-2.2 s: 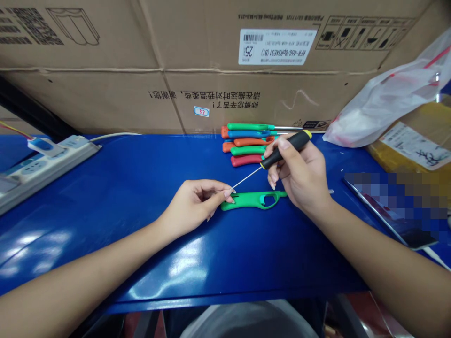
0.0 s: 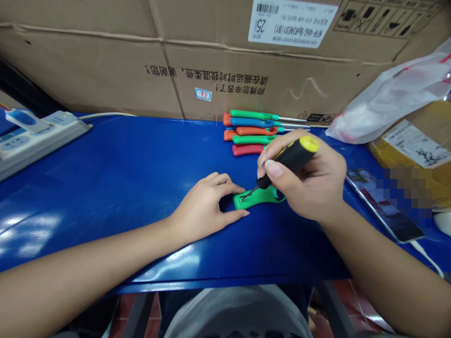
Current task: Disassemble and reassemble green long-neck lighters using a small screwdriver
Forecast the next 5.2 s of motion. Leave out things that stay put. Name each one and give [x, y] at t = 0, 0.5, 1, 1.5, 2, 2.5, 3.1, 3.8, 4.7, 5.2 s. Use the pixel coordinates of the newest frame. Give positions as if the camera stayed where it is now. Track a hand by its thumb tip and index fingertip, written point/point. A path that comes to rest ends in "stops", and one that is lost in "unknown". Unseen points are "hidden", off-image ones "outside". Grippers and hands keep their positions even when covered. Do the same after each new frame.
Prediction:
black and yellow screwdriver: [280, 164] [279, 164] [280, 164] [279, 167] [267, 161] [256, 161] [259, 166] [262, 159] [265, 165] [269, 162]
right hand: [264, 163]/[265, 164] [262, 161]/[263, 163] [258, 170]/[263, 169] [254, 175]/[260, 157] [271, 173]/[255, 124] [244, 151]/[250, 151] [248, 173]/[225, 144] [265, 161]/[233, 137] [250, 176]/[234, 151] [237, 170]/[241, 143]

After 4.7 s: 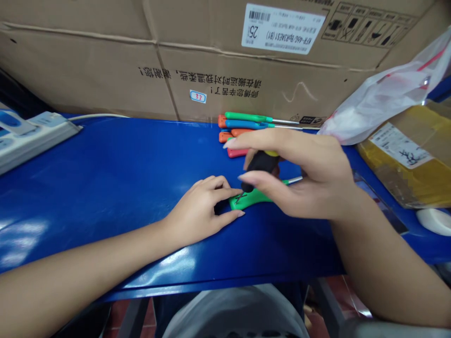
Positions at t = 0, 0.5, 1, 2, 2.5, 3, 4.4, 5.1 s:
black and yellow screwdriver: [258, 167] [262, 164] [262, 166] [253, 169] [250, 173] [253, 169] [253, 173] [261, 176]
green long-neck lighter: [257, 195] [257, 196] [254, 199] [256, 195] [250, 200] stops
right hand: [243, 178]/[227, 153] [230, 172]/[235, 146] [236, 175]/[238, 146] [254, 175]/[220, 147] [243, 182]/[218, 154] [241, 181]/[226, 150] [235, 191]/[229, 156] [239, 187]/[234, 160]

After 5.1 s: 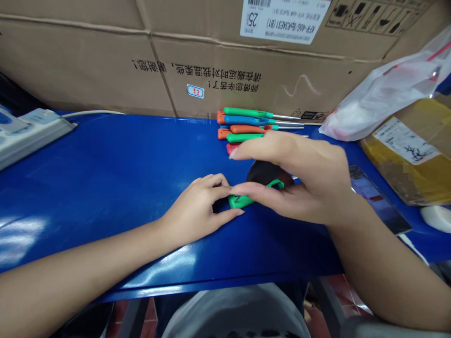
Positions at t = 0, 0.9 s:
right hand: [237, 186]/[231, 157] [247, 174]/[237, 150]

